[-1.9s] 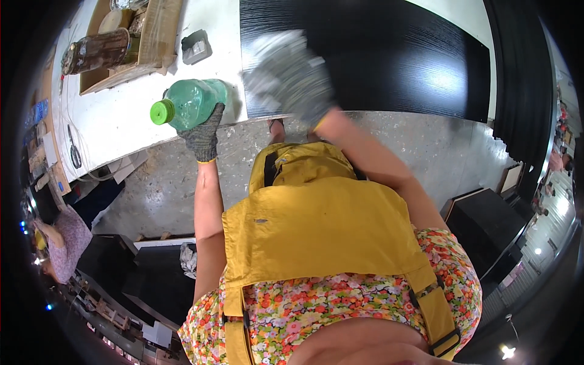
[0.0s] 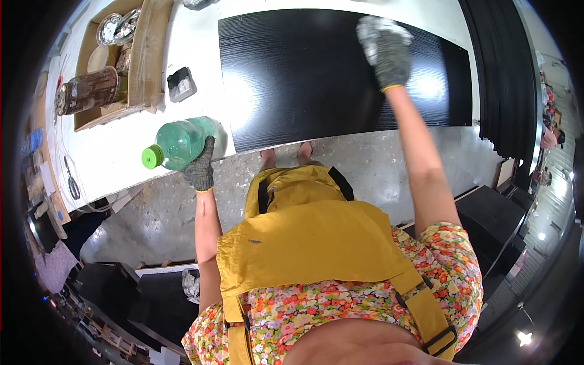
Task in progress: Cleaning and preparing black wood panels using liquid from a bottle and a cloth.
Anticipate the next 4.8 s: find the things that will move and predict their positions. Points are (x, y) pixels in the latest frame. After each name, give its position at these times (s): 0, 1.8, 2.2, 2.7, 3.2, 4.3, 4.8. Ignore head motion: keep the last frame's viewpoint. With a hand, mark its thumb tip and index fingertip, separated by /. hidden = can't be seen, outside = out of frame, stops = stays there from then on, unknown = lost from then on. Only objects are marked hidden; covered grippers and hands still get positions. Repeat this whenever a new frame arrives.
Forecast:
green plastic bottle with green cap: (180, 143) (360, 165) (408, 162) (423, 156) (339, 90) (319, 106) (252, 150)
stained white-grey cloth: (379, 36) (411, 107) (415, 104) (433, 110) (433, 95) (370, 74) (383, 31)
left hand: (210, 140)/(179, 136) (331, 189)/(330, 148) (377, 181)/(376, 156) (392, 171)/(388, 151) (316, 110)/(305, 95) (304, 129)/(286, 100) (268, 171)/(234, 147)
right hand: (360, 40)/(361, 30) (435, 96)/(426, 78) (436, 106)/(433, 87) (449, 102)/(440, 85) (435, 98)/(442, 90) (369, 84)/(368, 64) (382, 33)/(389, 18)

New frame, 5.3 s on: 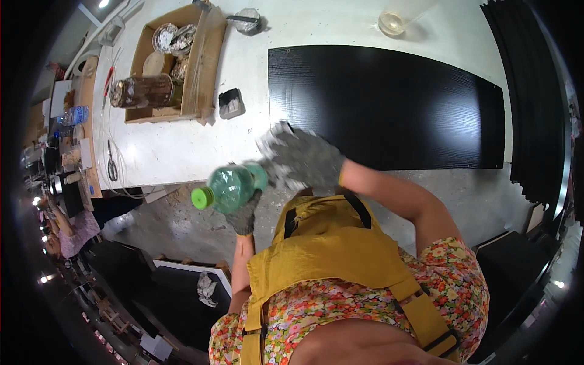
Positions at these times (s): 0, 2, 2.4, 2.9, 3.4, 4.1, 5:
green plastic bottle with green cap: (231, 188) (202, 153) (207, 150) stops
stained white-grey cloth: (285, 153) (433, 152) (373, 144) (501, 153) (368, 159) (319, 68) (307, 118)
left hand: (260, 192)/(233, 174) (230, 150)/(205, 142) (233, 178)/(207, 173) (255, 174)/(233, 160) (271, 152)/(247, 134) (241, 101)/(215, 94) (237, 92)/(210, 90)
right hand: (289, 170)/(273, 151) (434, 162)/(441, 148) (341, 152)/(350, 127) (493, 151)/(499, 148) (349, 165)/(347, 142) (308, 85)/(307, 61) (292, 129)/(283, 111)

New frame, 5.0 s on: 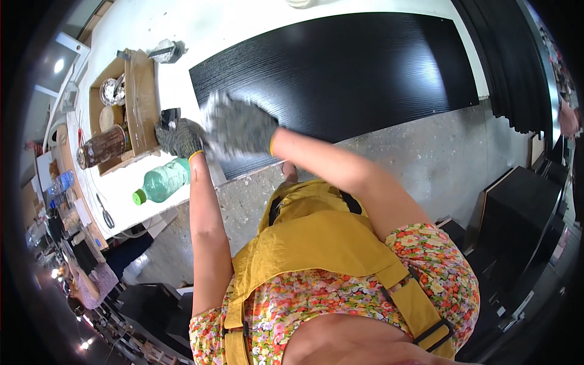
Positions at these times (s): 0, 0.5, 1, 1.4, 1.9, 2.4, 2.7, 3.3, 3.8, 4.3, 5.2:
stained white-grey cloth: (224, 123) (389, 35) (219, 121) (301, 132) (484, 94) (444, 30) (319, 47) (360, 57) (407, 76) stops
clear plastic bottle with red cap and handle: (300, 3) (300, 3) (300, 3) (300, 3) (300, 3) (300, 3) (300, 3) outside (485, 81) (495, 185) (515, 160)
left hand: (184, 115)/(161, 121) (222, 156)/(191, 151) (221, 196)/(201, 185) (233, 162)/(218, 141) (289, 96)/(266, 81) (292, 57)/(265, 43) (294, 7)/outside outside (500, 97)/(487, 56) (505, 197)/(511, 181) (524, 169)/(527, 155)
right hand: (230, 134)/(217, 120) (375, 42)/(384, 27) (222, 141)/(205, 122) (297, 147)/(294, 122) (485, 98)/(488, 90) (442, 33)/(449, 26) (321, 59)/(325, 30) (362, 76)/(363, 51) (468, 147)/(479, 132) (497, 192)/(504, 181) (516, 163)/(518, 156)

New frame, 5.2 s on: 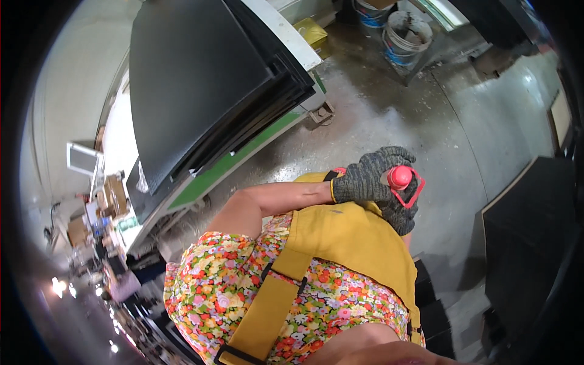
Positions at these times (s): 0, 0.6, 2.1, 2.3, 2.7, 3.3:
clear plastic bottle with red cap and handle: (391, 180) (393, 101) outside outside outside (129, 25)
left hand: (397, 199)/(407, 161) (379, 113)/(362, 90) (223, 38)/(213, 41) (201, 24)/(190, 30) (126, 13)/(115, 33) (154, 37)/(133, 50)
right hand: (374, 191)/(390, 170) (384, 111)/(395, 75) outside outside outside (124, 34)/(117, 34)

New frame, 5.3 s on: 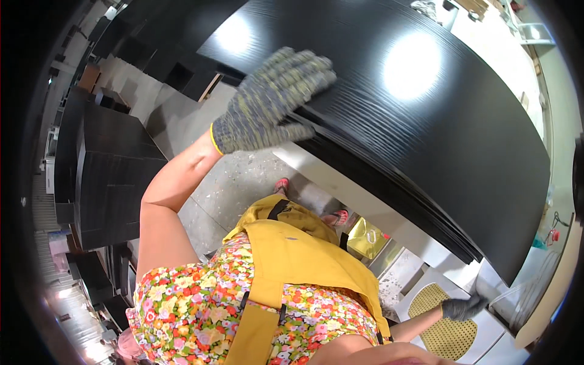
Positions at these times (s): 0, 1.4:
left hand: (312, 128)/(334, 77) (229, 88)/(240, 76)
right hand: (479, 293)/(487, 294) (382, 196)/(407, 181)

